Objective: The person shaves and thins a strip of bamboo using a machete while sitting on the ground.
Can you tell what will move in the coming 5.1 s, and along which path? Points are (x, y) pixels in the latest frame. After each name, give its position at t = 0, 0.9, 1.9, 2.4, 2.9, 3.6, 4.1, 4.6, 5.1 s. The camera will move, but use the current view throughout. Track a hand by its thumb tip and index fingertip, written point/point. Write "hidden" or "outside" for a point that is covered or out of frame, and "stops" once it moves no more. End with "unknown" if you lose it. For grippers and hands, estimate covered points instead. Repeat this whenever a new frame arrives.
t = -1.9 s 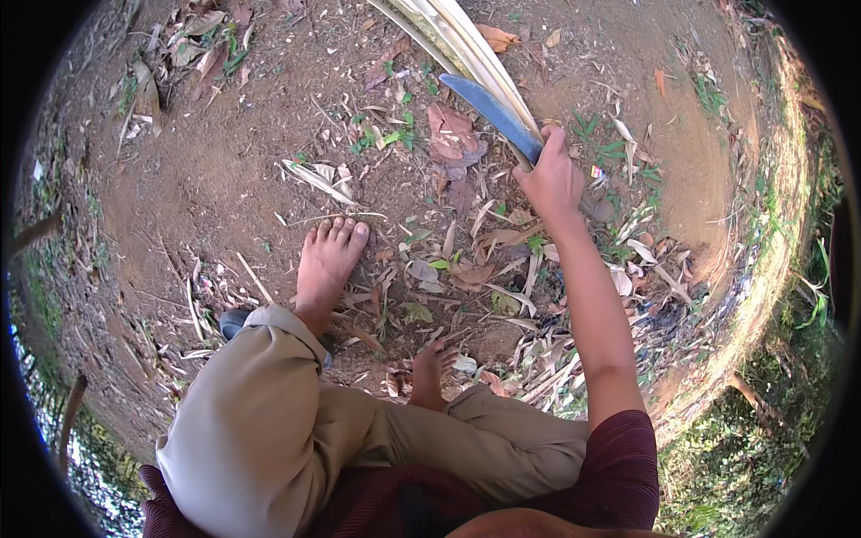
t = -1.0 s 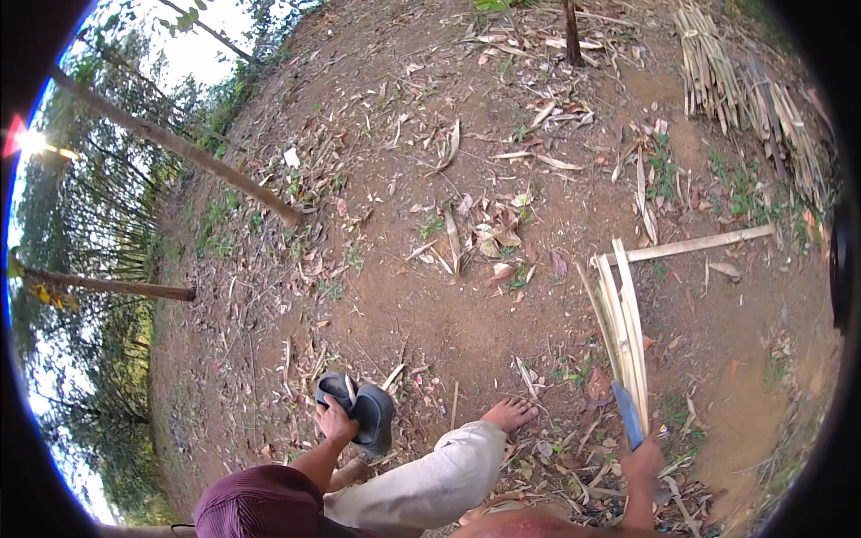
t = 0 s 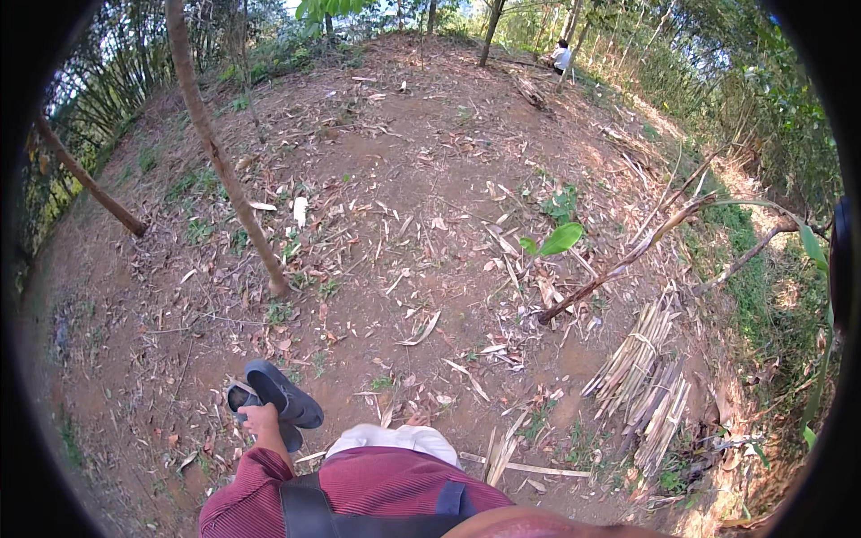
machete with wooden handle: hidden hidden (534, 155) hidden hidden hidden hidden (519, 61) (511, 60)
pair of dark grey sandals: (272, 403) (350, 212) (418, 120) (445, 90) (464, 88) (477, 56) (476, 55) (478, 45) (481, 56)
bunch of split bamboo strips: (500, 457) (511, 269) (531, 145) (532, 130) (543, 108) (545, 90) (532, 69) (516, 60) (506, 62)
left hand: (265, 411)/(240, 412) (347, 219)/(323, 207) (413, 122)/(399, 119) (443, 94)/(430, 87) (460, 90)/(450, 88) (475, 57)/(470, 58) (475, 56)/(472, 59) (476, 48)/(472, 49) (481, 59)/(475, 60)
right hand: (480, 488)/(491, 487) (516, 296)/(527, 305) (528, 155)/(538, 164) (527, 130)/(534, 139) (537, 111)/(543, 118) (547, 89)/(551, 93) (540, 72)/(543, 75) (521, 60)/(526, 63) (512, 58)/(514, 60)

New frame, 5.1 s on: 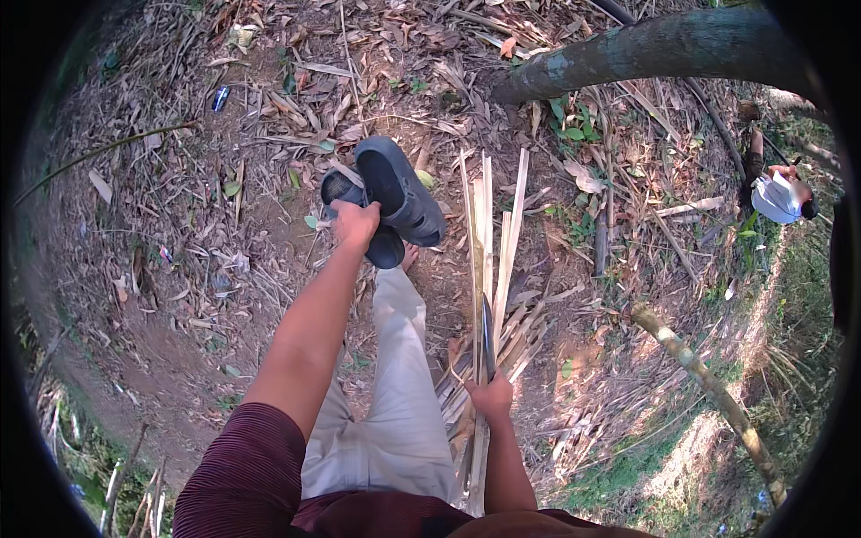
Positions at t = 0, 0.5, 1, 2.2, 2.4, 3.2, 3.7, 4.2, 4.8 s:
machete with wooden handle: (488, 347) (465, 341) (450, 296) outside (255, 0) (289, 23) (293, 24) (296, 31) (310, 30)
pair of dark grey sandals: (382, 202) (450, 114) (428, 93) stops
bunch of split bamboo strips: (490, 303) (479, 301) (482, 255) outside (219, 16) (259, 44) (270, 36) (284, 26) (268, 48)
left hand: (379, 207)/(337, 207) (447, 93)/(422, 87) (313, 174)/(311, 181) (242, 38)/(239, 46) (256, 33)/(255, 44) (263, 54)/(259, 64) (245, 144)/(268, 139) (309, 87)/(313, 110) (319, 87)/(327, 109)
right hand: (467, 383)/(487, 375) (438, 365)/(461, 362) (420, 322)/(445, 320) outside outside (309, 14)/(294, 9) (316, 16)/(304, 7) (314, 20)/(288, 18) (320, 20)/(295, 14)

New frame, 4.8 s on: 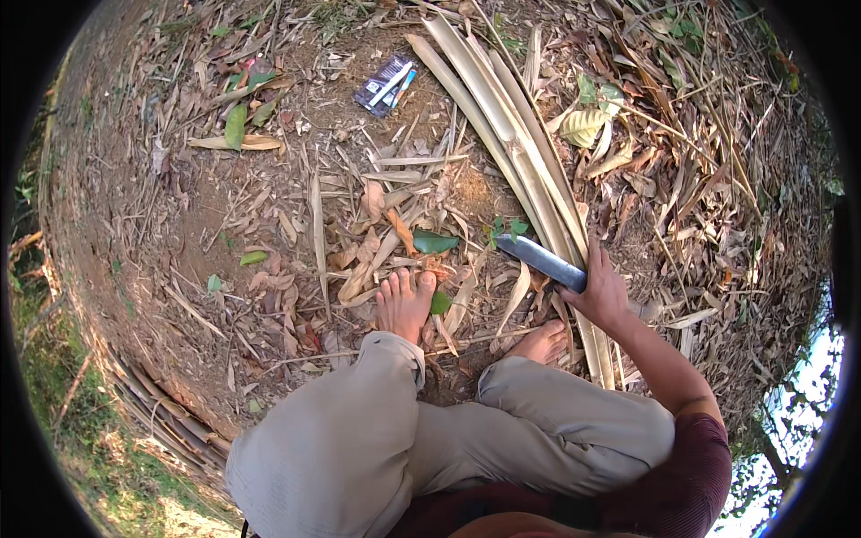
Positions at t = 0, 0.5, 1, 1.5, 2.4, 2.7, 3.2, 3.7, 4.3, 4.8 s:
machete with wooden handle: (552, 265) (546, 268) (547, 271) (545, 259) (644, 307) (674, 332) (687, 355) (673, 271) (598, 297) (618, 298)
bunch of split bamboo strips: (538, 188) (531, 201) (526, 199) (535, 195) (591, 328) stops
long flat bamboo strip: hidden hidden hidden hidden (660, 333) (681, 353) (679, 377) (655, 296) (637, 271) (637, 271)
left hand: (431, 275)/(398, 270) (418, 279)/(390, 275) (406, 278)/(381, 275) (409, 256)/(374, 249) (197, 390)/(210, 373) (113, 511)/(114, 501) (292, 362)/(287, 310) (339, 489)/(360, 460) (342, 466)/(348, 403) (353, 479)/(350, 416)
right hand: (564, 291)/(595, 239) (559, 296)/(590, 242) (555, 298)/(587, 243) (550, 289)/(586, 241) (655, 347)/(652, 333) (671, 374)/(676, 355) (684, 400)/(689, 375) (671, 314)/(674, 299) (581, 330)/(604, 319) (604, 328)/(611, 322)

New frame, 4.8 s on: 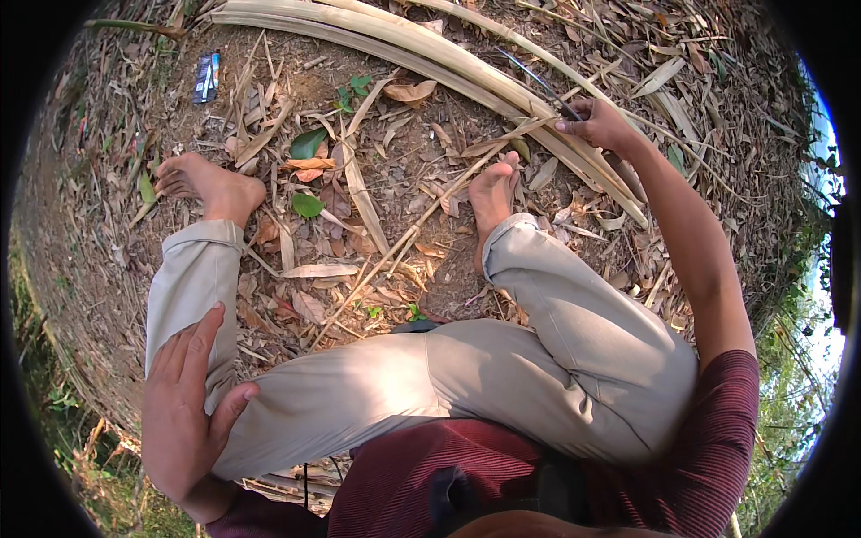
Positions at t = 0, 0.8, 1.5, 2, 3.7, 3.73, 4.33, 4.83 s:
machete with wooden handle: (549, 91) (574, 22) hidden hidden (383, 355) (398, 279) (468, 157) hidden
long flat bamboo strip: (525, 43) (505, 25) (139, 435) (190, 471) (393, 441) (393, 444) (420, 394) (414, 390)
left hand: (258, 394)/(212, 309) (266, 415)/(213, 335) (153, 488)/(89, 455) (203, 528)/(226, 489) (368, 505)/(418, 463) (370, 507)/(420, 465) (396, 458)/(426, 435) (398, 456)/(419, 415)
right hand: (557, 129)/(565, 123) (586, 69)/(595, 45) unknown

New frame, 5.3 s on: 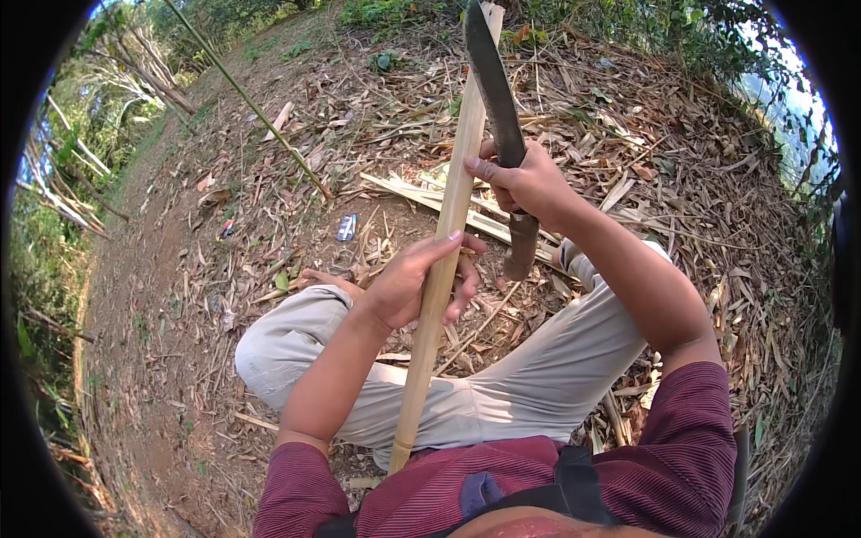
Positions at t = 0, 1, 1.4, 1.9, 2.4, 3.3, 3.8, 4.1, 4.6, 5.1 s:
machete with wooden handle: (502, 114) (436, 219) (430, 238) (430, 251) (438, 238) (424, 266) (532, 132) (536, 93) (401, 224) (422, 258)
long flat bamboo strip: (448, 242) (455, 261) (453, 265) (449, 268) (416, 263) (438, 276) (433, 265) (422, 251) (399, 231) (446, 224)
left hand: (453, 225)/(479, 244) (446, 235)/(474, 258) (464, 248)/(465, 276) (449, 249)/(465, 274) (383, 214)/(444, 243) (472, 268)/(466, 271) (454, 266)/(453, 288) (407, 240)/(442, 268) (387, 199)/(425, 232) (431, 227)/(458, 264)
right hand: (469, 157)/(476, 170) (459, 222)/(502, 216) (447, 253)/(492, 227) (453, 257)/(491, 239) (491, 239)/(488, 189) (481, 253)/(483, 240) (519, 155)/(530, 164) (527, 138)/(541, 165) (441, 248)/(487, 221) (455, 270)/(494, 229)

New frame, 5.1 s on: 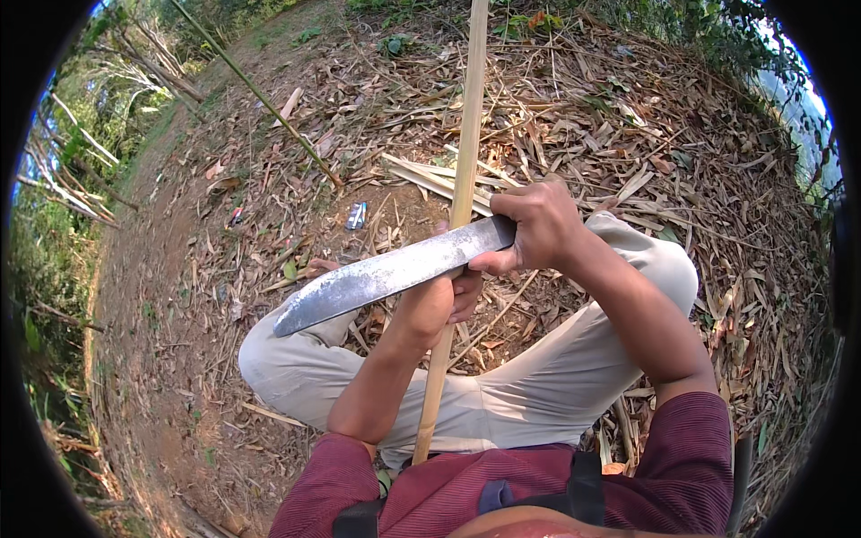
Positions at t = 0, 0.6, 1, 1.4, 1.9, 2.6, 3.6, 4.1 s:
machete with wooden handle: (433, 257) (439, 206) (440, 221) (569, 62) (418, 265) (412, 268) (508, 119) (444, 189)
long flat bamboo strip: (459, 222) (426, 240) (453, 245) (432, 230) (440, 231) (442, 234) (411, 277) (406, 315)
left hand: (443, 225)/(471, 265) (414, 221)/(436, 261) (433, 235)/(459, 281) (407, 231)/(448, 275) (423, 256)/(457, 283) (429, 265)/(461, 281) (402, 287)/(431, 310) (401, 393)/(374, 365)
right hand: (468, 271)/(510, 227) (474, 225)/(525, 201) (481, 222)/(534, 195) (583, 109)/(577, 164) (454, 287)/(505, 246) (454, 290)/(495, 251) (507, 166)/(510, 204) (418, 228)/(432, 239)

